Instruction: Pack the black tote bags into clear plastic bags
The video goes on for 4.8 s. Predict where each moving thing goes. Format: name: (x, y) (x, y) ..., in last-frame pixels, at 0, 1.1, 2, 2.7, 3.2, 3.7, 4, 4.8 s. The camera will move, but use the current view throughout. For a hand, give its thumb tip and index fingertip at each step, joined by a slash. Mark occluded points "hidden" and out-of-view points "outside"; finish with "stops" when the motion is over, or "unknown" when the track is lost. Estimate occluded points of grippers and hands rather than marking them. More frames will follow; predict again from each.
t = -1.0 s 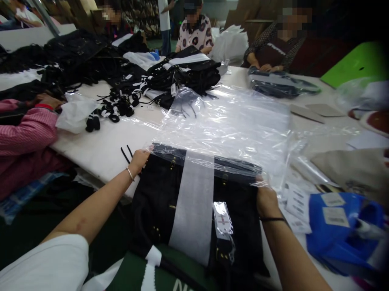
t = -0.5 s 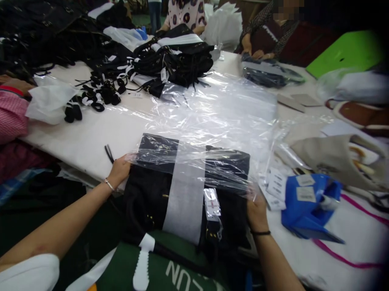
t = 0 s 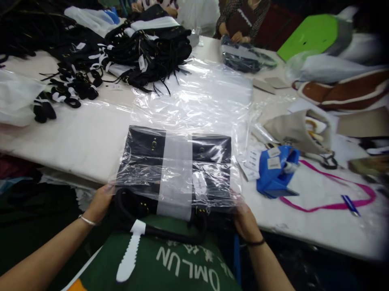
black tote bag with white paper band: (177, 174) (192, 145) (194, 131) (194, 131) (194, 127) (197, 126) (197, 123) (189, 134)
clear plastic bag: (182, 154) (196, 139) (194, 139) (194, 139) (192, 136) (194, 135) (194, 133) (184, 147)
right hand: (234, 196)/(228, 187) (238, 204)/(229, 195) (158, 161)/(150, 152) (160, 162)/(153, 152) (155, 142)/(154, 131) (155, 136)/(157, 122) (158, 140)/(160, 127) (224, 224)/(233, 210)

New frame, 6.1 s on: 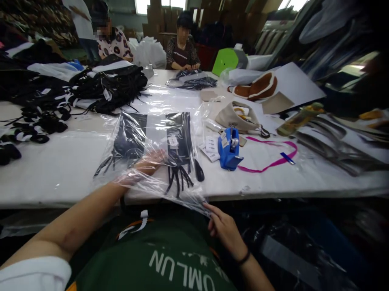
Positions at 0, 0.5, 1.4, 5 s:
right hand: (210, 215)/(204, 206) (178, 153)/(180, 143) (201, 185)/(201, 188) unknown

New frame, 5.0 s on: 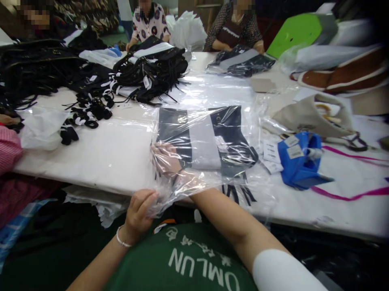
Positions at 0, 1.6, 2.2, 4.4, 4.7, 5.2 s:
black tote bag with white paper band: hidden (201, 139) (202, 133) (201, 147) stops
clear plastic bag: (204, 157) (198, 159) (200, 153) (194, 175) (199, 168) (199, 168)
left hand: (154, 203)/(156, 193) (131, 216)/(138, 206) (178, 165)/(177, 151) (136, 187)/(132, 182) (174, 131)/(171, 122) (178, 126)/(168, 118)

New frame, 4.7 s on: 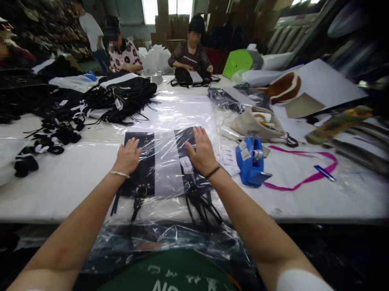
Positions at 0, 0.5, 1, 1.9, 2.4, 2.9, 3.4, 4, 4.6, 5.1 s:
white barcode label sheet: (229, 157) (229, 157) (226, 158) (221, 161) (187, 179) (182, 176) (175, 172) (144, 170) stops
small white barcode sticker: hidden hidden hidden hidden hidden hidden hidden (162, 147) (143, 141) (143, 141)
left hand: (140, 150)/(138, 141) (150, 143)/(140, 136) (149, 138)/(142, 138) (183, 171)/(183, 169) (186, 179)/(179, 185) (182, 179)/(177, 185) (176, 175)/(170, 182) (141, 168)/(138, 174) (143, 173)/(142, 178) (142, 173)/(141, 178)
right hand: (189, 143)/(195, 130) (192, 141)/(199, 133) (213, 147)/(211, 143) (217, 169)/(215, 167) (190, 189)/(191, 175) (187, 186)/(187, 184) (181, 183)/(181, 183) (163, 146)/(167, 141) (146, 140)/(149, 137) (142, 150)/(144, 142)

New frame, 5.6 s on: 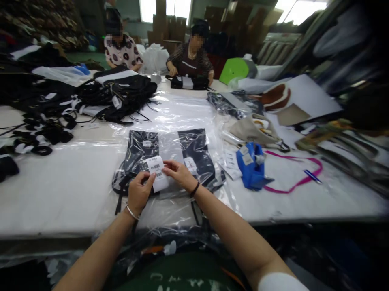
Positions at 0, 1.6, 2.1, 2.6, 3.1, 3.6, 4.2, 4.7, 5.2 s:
black tote bag with white paper band: (170, 159) (199, 116) (176, 154) (165, 148) (168, 150) (173, 150) (170, 155) (167, 147) (169, 149)
clear plastic bag: (170, 182) (210, 140) (177, 173) (167, 170) (170, 170) (176, 173) (172, 176) (165, 166) (168, 168)
left hand: (155, 176)/(153, 180) (244, 107)/(222, 100) (156, 152)/(151, 147) (125, 166)/(130, 163) (122, 164)/(116, 168) (99, 215)/(98, 207) (103, 217)/(99, 201) (95, 238)/(95, 219) (81, 236)/(80, 217)

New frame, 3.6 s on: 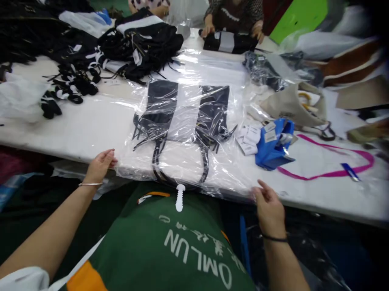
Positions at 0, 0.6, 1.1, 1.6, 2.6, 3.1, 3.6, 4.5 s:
clear plastic bag: (184, 133) (180, 134) (175, 128) (176, 127) (177, 130) (176, 131) (173, 130) (178, 127)
left hand: (115, 155)/(115, 152) (118, 155)/(115, 143) (113, 171)/(113, 160) (103, 167)/(102, 155) (110, 176)/(114, 165) (188, 170)/(197, 161) (174, 192)/(186, 187) (168, 140)/(169, 139)
right hand: (245, 184)/(248, 178) (165, 151)/(161, 140) (170, 142)/(170, 130) (176, 180)/(173, 178) (222, 195)/(220, 181) (227, 189)/(235, 200) (186, 138)/(177, 139) (168, 143)/(166, 134)

